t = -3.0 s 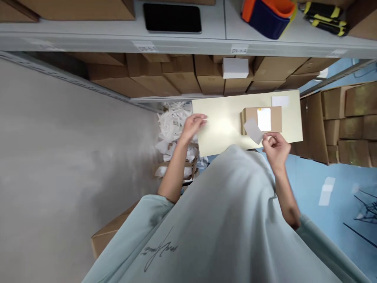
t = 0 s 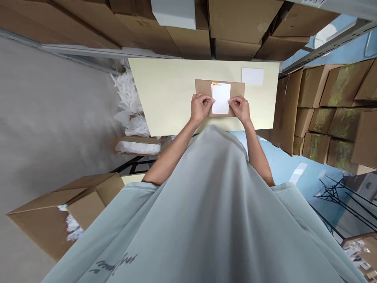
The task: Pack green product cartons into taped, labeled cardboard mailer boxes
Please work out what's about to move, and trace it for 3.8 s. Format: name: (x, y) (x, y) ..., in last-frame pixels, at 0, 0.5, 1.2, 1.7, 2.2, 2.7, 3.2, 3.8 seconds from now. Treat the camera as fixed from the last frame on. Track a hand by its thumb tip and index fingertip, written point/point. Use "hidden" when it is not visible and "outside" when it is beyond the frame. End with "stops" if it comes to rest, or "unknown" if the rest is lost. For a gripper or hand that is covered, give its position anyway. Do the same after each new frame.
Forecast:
left hand: (213, 99)/(211, 103) (215, 97)/(212, 103) (220, 106)/(213, 103) (221, 101)/(213, 102) (222, 97)/(213, 100) (218, 92)/(214, 87) (223, 104)/(218, 85) (220, 106)/(216, 91)
right hand: (228, 100)/(228, 103) (227, 99)/(229, 103) (225, 103)/(228, 104) (223, 101)/(228, 103) (222, 94)/(228, 102) (223, 90)/(227, 97) (220, 98)/(223, 85) (221, 106)/(220, 92)

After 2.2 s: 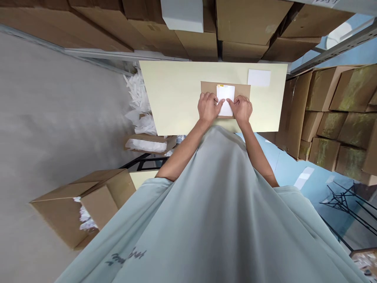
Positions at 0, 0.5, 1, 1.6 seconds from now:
left hand: (227, 99)/(218, 102) (223, 94)/(219, 89) (228, 106)/(223, 87) (224, 108)/(221, 93)
right hand: (227, 96)/(233, 104) (228, 92)/(232, 99) (225, 100)/(229, 87) (225, 108)/(226, 94)

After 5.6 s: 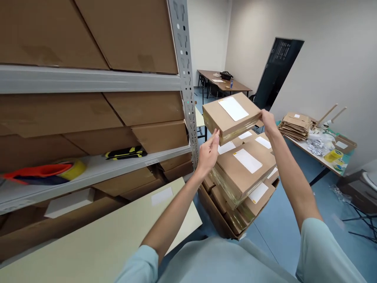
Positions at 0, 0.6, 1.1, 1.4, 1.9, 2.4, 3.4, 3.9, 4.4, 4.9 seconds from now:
white shipping label: (233, 108) (233, 130) (233, 130) (233, 130) hidden hidden hidden hidden hidden hidden
taped cardboard mailer box: (232, 116) (230, 136) (230, 136) (230, 136) hidden hidden hidden hidden hidden hidden
left hand: (219, 135)/(221, 129) (218, 149)/(220, 147) (199, 254)/(200, 243) outside unknown

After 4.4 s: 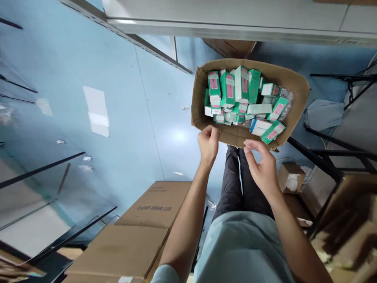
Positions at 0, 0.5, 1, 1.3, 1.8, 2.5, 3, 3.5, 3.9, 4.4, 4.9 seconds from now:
green and pink product carton: (214, 86) (212, 82) (209, 100) (229, 145) outside outside outside outside outside outside outside
left hand: (216, 128)/(216, 137) (220, 93)/(208, 86) (208, 114)/(202, 109) (218, 174)/(213, 160) outside outside outside outside outside outside outside
right hand: (245, 146)/(244, 142) (230, 135)/(228, 136) (232, 138)/(231, 138) (251, 148)/(257, 132) outside outside outside outside outside outside outside

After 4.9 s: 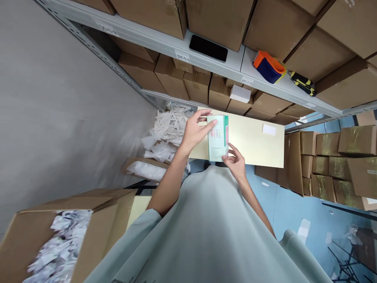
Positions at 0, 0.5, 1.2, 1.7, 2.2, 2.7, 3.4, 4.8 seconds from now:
green and pink product carton: (218, 138) (230, 140) (241, 148) (243, 145) (234, 135) (229, 141) (225, 138) (228, 152)
left hand: (216, 122)/(211, 112) (223, 122)/(223, 118) (239, 133)/(235, 124) (232, 161)/(233, 154) (231, 156)/(224, 147) (222, 159)/(218, 147) (220, 156)/(212, 146) (215, 168)/(212, 158)
right hand: (221, 156)/(226, 144) (240, 155)/(232, 155) (248, 132)/(245, 126) (256, 129)/(248, 123) (234, 131)/(248, 116) (235, 133)/(239, 120) (229, 126)/(232, 116) (238, 131)/(233, 131)

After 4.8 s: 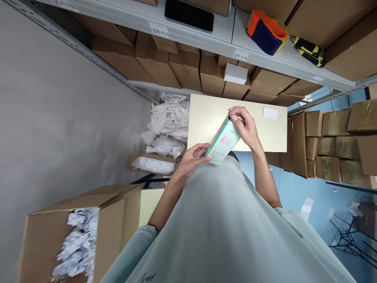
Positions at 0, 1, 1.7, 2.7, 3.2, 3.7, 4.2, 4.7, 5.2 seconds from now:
green and pink product carton: (224, 140) (220, 126) (200, 109) (203, 105) stops
flattened cardboard mailer box: hidden hidden outside outside outside outside outside (120, 256) (220, 147)
left hand: (212, 158)/(208, 148) (217, 145)/(212, 138) (205, 124)/(199, 118) (151, 252)/(150, 251) outside unknown
right hand: (232, 116)/(228, 116) (226, 113)/(229, 107) (203, 104)/(200, 100) (154, 237)/(145, 234) outside outside outside (133, 229)/(139, 194) (247, 141)/(256, 124)

